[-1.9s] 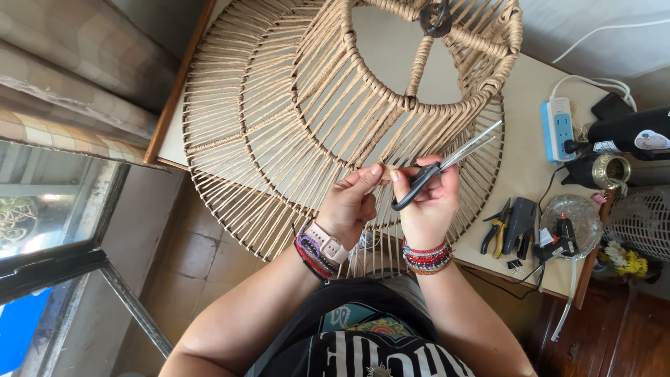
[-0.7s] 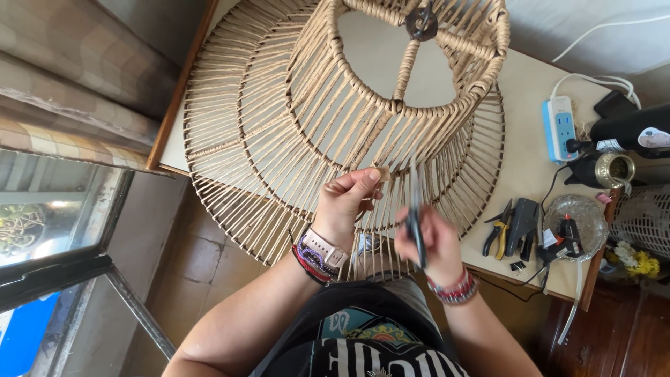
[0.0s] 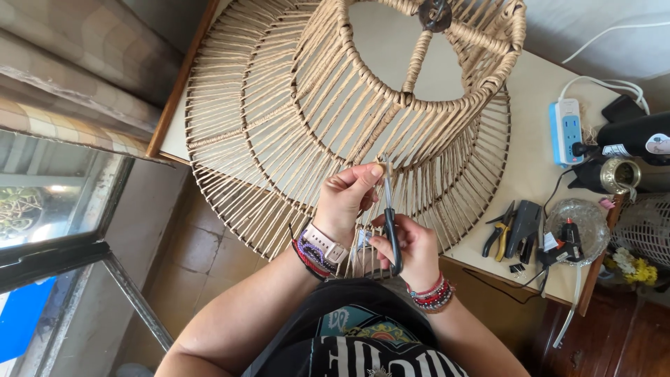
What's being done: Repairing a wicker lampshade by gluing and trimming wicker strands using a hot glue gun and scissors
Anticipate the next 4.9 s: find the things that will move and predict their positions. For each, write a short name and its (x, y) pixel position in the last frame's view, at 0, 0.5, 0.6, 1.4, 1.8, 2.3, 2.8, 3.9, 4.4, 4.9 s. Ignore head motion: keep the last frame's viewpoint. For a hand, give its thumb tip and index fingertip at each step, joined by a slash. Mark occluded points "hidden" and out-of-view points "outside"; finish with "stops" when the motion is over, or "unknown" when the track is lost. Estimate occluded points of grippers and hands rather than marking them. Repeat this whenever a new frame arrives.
black-handled scissors: (388, 209) (386, 206) (386, 205) (383, 198) (383, 202) (381, 194) (407, 225) (525, 228) (526, 220) (526, 212)
black and orange hot glue gun: (571, 241) (571, 241) (571, 241) (571, 241) (571, 241) (571, 241) (571, 241) (571, 241) (580, 241) (657, 269)
left hand: (380, 169)/(381, 168) (380, 170)/(380, 169) (379, 169)/(380, 169) (381, 168)/(380, 171) (378, 167)/(378, 168) (379, 166)/(378, 166) (357, 163)/(376, 174) (519, 236)/(537, 223) (511, 244)/(531, 232) (663, 289)/outside
right hand: (370, 240)/(374, 226) (365, 234)/(370, 225) (365, 232)/(371, 226) (361, 222)/(368, 229) (363, 230)/(366, 229) (362, 220)/(364, 219) (386, 250)/(390, 236) (553, 256)/(556, 265) (554, 249)/(564, 252) (625, 282)/(649, 276)

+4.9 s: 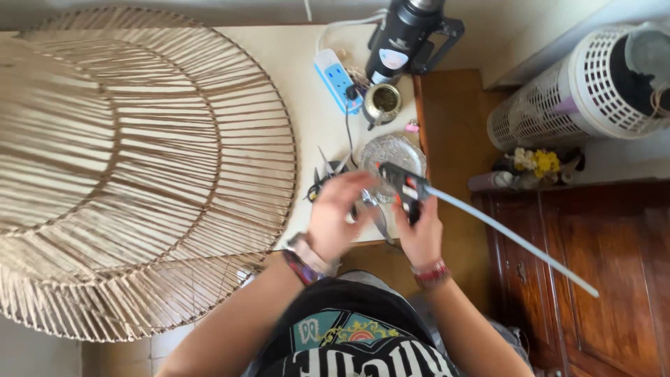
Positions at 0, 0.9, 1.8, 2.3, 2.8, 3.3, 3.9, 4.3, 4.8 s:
black and orange hot glue gun: (404, 183) (116, 253) outside outside outside outside outside outside outside
left hand: (376, 207)/(377, 185) outside outside outside outside stops
right hand: (394, 206)/(416, 190) (132, 280)/(145, 256) (27, 269)/(31, 246) outside/(7, 250) outside/(3, 257) (5, 246)/(19, 259) outside outside outside

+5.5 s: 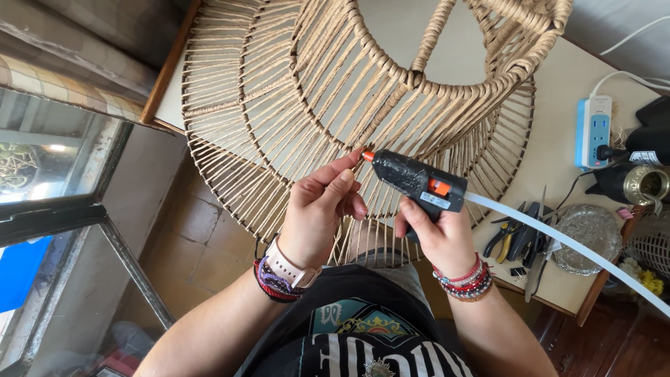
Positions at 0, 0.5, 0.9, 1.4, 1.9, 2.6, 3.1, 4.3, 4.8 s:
black and orange hot glue gun: (419, 182) (416, 184) (418, 183) (421, 176) (417, 191) (429, 203) (437, 209) (450, 216) (449, 213)
long loose wicker strand: (356, 165) (356, 166) (356, 167) (359, 168) (357, 171) (381, 174) (388, 192) (395, 200) (390, 200)
left hand: (349, 174)/(359, 154) (349, 173)/(359, 155) (349, 173)/(359, 155) (349, 174)/(357, 152) (350, 176)/(359, 149) (382, 187)/(378, 157) (377, 174)/(388, 165) (391, 174)/(392, 172) (367, 175)/(382, 157)
right hand: (401, 197)/(394, 219) (399, 198)/(394, 220) (398, 200)/(396, 230) (402, 187)/(398, 221) (400, 206)/(395, 234) (369, 211)/(386, 191) (387, 217)/(397, 201) (397, 221)/(404, 208) (399, 220)/(411, 202)

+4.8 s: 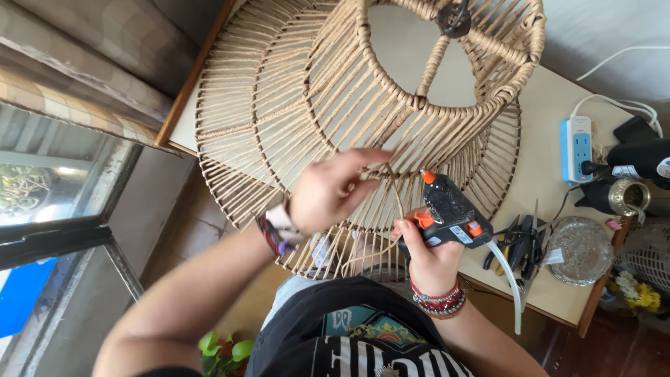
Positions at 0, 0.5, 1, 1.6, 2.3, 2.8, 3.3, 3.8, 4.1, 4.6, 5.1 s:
black and orange hot glue gun: (452, 210) (449, 212) (445, 214) (439, 215) (545, 282) (631, 320) (580, 255) stops
long loose wicker strand: (399, 199) (397, 200) (395, 200) (385, 199) hidden hidden hidden hidden hidden (372, 203) (416, 134)
left hand: (377, 177)/(390, 160) (389, 165)/(408, 176) (400, 176)/(397, 204) (382, 160)/(398, 172) (427, 244)/(411, 205) (583, 328)/(602, 301) (574, 309)/(567, 277) (562, 293)/(557, 266) (468, 271)/(453, 274) (359, 158)/(368, 109) (422, 125)/(433, 91)
right hand: (405, 223)/(415, 206) (405, 226)/(424, 202) (394, 224)/(418, 207) (393, 226)/(402, 222) (501, 279)/(494, 293) (609, 323)/(613, 326) (563, 269)/(582, 267) (523, 305)/(524, 284) (469, 284)/(467, 273) (390, 156)/(378, 160) (422, 135)/(404, 136)

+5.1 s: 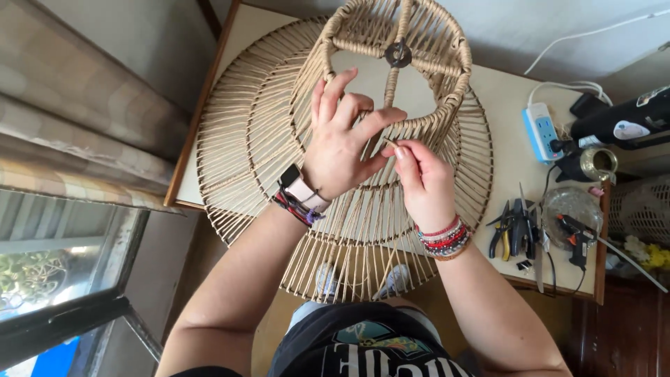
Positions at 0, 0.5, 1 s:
long loose wicker strand: (396, 151) (378, 157) (396, 203)
left hand: (399, 142)/(401, 114) (373, 145)/(383, 127) (373, 172)/(380, 161)
right hand: (401, 150)/(387, 154) (381, 171)/(364, 152) (410, 222)/(397, 205)

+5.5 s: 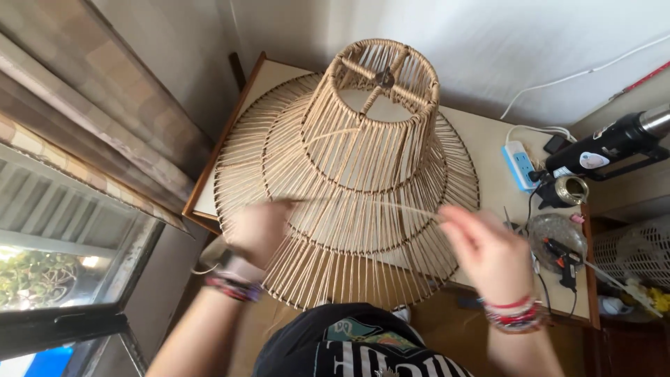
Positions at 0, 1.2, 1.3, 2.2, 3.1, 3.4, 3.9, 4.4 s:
long loose wicker strand: (377, 203) (362, 207) (361, 206) (353, 195) (343, 194) (341, 196) (378, 198) (489, 264)
left hand: (280, 207)/(274, 214) (348, 152)/(342, 131) (357, 140)/(349, 123) (351, 144)/(349, 144) (341, 148)/(338, 152) (341, 148)/(339, 153) (368, 192)/(370, 189) (471, 268)/(465, 281)
right hand: (444, 226)/(444, 213) (395, 201)/(390, 203) (392, 196)/(388, 197) (377, 179)/(374, 178) (345, 154)/(343, 153) (351, 163)/(345, 158) (384, 193)/(384, 189) (502, 269)/(501, 268)

